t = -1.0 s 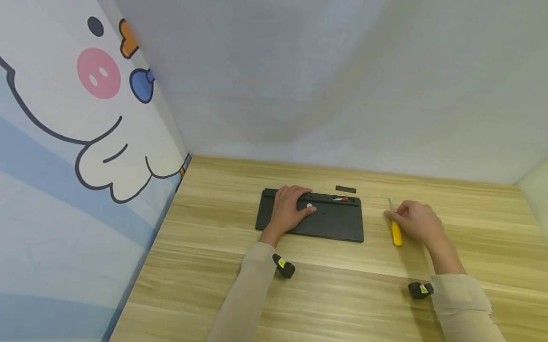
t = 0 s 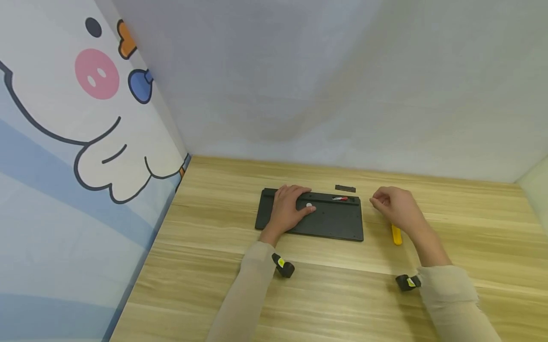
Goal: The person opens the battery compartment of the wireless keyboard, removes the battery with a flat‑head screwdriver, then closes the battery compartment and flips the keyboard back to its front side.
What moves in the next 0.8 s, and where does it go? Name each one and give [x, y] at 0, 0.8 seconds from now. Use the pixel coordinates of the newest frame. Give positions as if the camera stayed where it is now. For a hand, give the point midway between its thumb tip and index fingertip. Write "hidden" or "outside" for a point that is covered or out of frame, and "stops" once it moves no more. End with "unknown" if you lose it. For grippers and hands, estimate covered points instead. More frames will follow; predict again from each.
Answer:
right hand: [363, 200] [338, 197]

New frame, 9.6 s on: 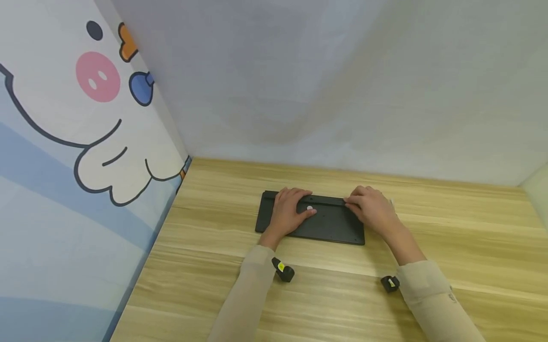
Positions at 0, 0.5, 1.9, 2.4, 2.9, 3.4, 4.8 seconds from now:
black wireless keyboard: [311, 218] [311, 218] [311, 218] [311, 219] [314, 217] [319, 210] [324, 204]
left hand: [309, 199] [310, 199] [353, 219] [355, 221] [359, 215] [362, 205] [345, 184]
right hand: [339, 202] [344, 202] [384, 224] stops

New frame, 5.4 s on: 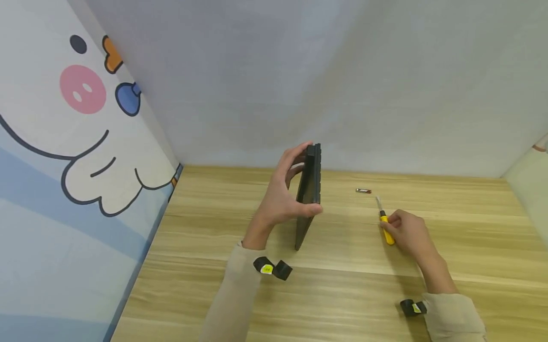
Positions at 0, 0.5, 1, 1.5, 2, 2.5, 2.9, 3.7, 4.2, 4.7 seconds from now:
black wireless keyboard: [308, 197] [302, 197] [303, 200] [310, 198] [311, 200] [308, 198] [306, 197] [303, 202] [303, 206] [305, 208]
left hand: [310, 172] [295, 171] [286, 171] [293, 169] [287, 169] [271, 169] [264, 171] [249, 186] [252, 187] [255, 189]
right hand: [376, 222] [376, 223] [348, 218] [324, 222] [319, 225] [326, 221] [332, 218] [338, 212] stops

